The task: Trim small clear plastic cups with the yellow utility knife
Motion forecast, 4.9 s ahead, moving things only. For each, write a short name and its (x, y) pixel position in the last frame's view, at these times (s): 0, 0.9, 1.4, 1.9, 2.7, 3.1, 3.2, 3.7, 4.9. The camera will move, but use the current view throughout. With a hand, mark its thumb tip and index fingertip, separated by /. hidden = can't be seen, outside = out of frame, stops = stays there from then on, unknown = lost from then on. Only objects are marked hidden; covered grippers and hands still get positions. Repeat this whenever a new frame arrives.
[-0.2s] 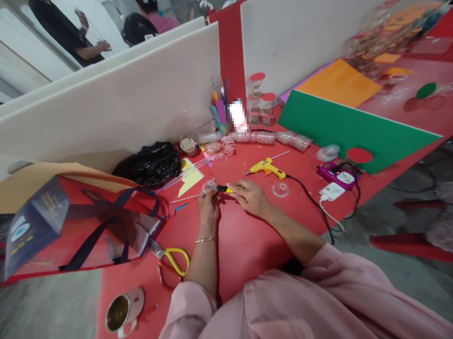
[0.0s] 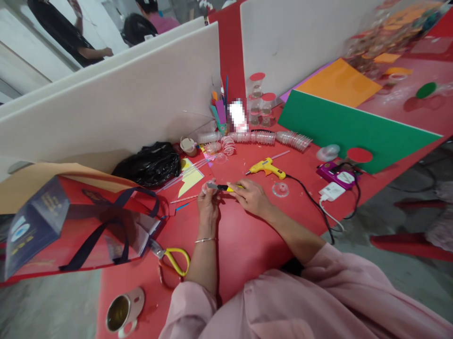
yellow and black utility knife: (227, 188) (233, 186) (232, 183) (233, 186) (230, 188) (231, 186) (234, 181) (230, 187) (226, 191)
right hand: (233, 194)/(227, 184) (237, 185)/(233, 187) (237, 184)/(234, 185) (237, 186)/(232, 185) (236, 187)/(232, 185) (236, 187)/(233, 185) (238, 185)/(235, 182) (233, 189)/(231, 186) (230, 194)/(229, 190)

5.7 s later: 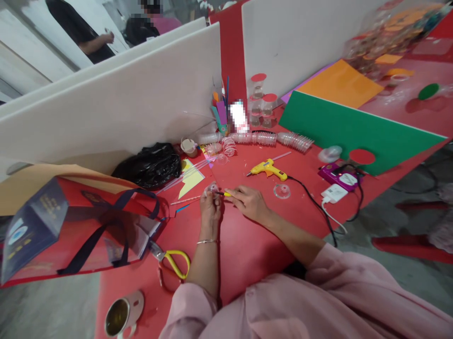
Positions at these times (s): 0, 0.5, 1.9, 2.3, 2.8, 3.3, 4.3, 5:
yellow and black utility knife: (225, 193) (225, 193) (227, 192) (231, 186) (231, 188) (232, 188) (233, 186) (233, 184)
right hand: (229, 199)/(225, 190) (230, 198)/(225, 189) (231, 197)/(227, 187) (237, 190)/(232, 183) (236, 190)/(231, 185) (236, 190)/(231, 186) (238, 188)/(235, 183) (238, 188)/(237, 182)

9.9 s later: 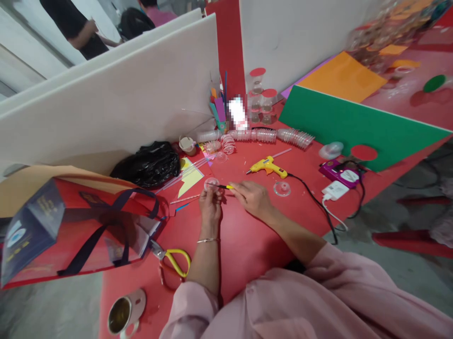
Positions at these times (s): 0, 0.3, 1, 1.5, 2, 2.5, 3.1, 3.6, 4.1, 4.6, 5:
yellow and black utility knife: (227, 186) (233, 180) (228, 185) (228, 187) (234, 180) (230, 184) (228, 188) (228, 188) (228, 189) (228, 187) (230, 185)

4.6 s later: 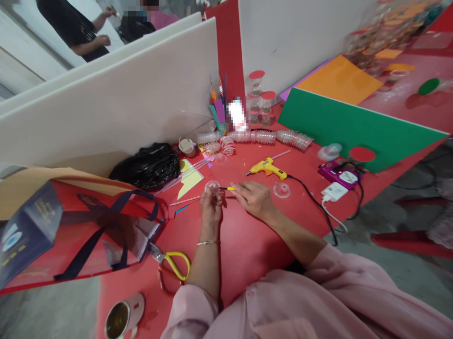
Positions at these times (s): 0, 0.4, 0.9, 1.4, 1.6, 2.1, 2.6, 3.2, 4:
yellow and black utility knife: (229, 188) (230, 186) (229, 188) (230, 187) (227, 190) (230, 186) (235, 180) (235, 180) (229, 187)

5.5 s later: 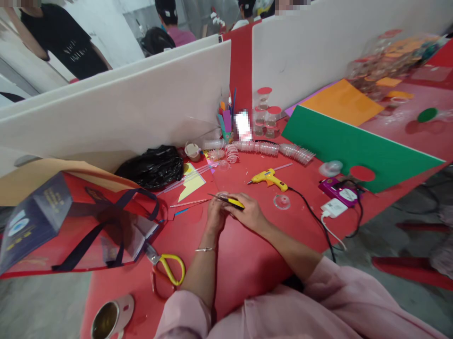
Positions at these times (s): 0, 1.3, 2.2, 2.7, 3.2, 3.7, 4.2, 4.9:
yellow and black utility knife: (229, 201) (233, 196) (239, 191) (243, 188) (234, 190) (231, 200) stops
small clear plastic cup: (222, 198) (223, 198) (230, 196) (232, 194) (221, 193) (214, 192) (217, 193) (218, 192)
left hand: (225, 199)/(227, 195) (224, 200)/(226, 203) (226, 196)/(234, 195) (216, 195)/(224, 201) (220, 195)/(223, 194) (210, 192)/(215, 189) (214, 192)/(218, 190) (217, 196)/(219, 188)
right hand: (228, 207)/(226, 195) (229, 204)/(227, 193) (230, 201)/(233, 195) (233, 195)/(237, 198) (238, 192)/(231, 191) (238, 207)/(233, 196) stops

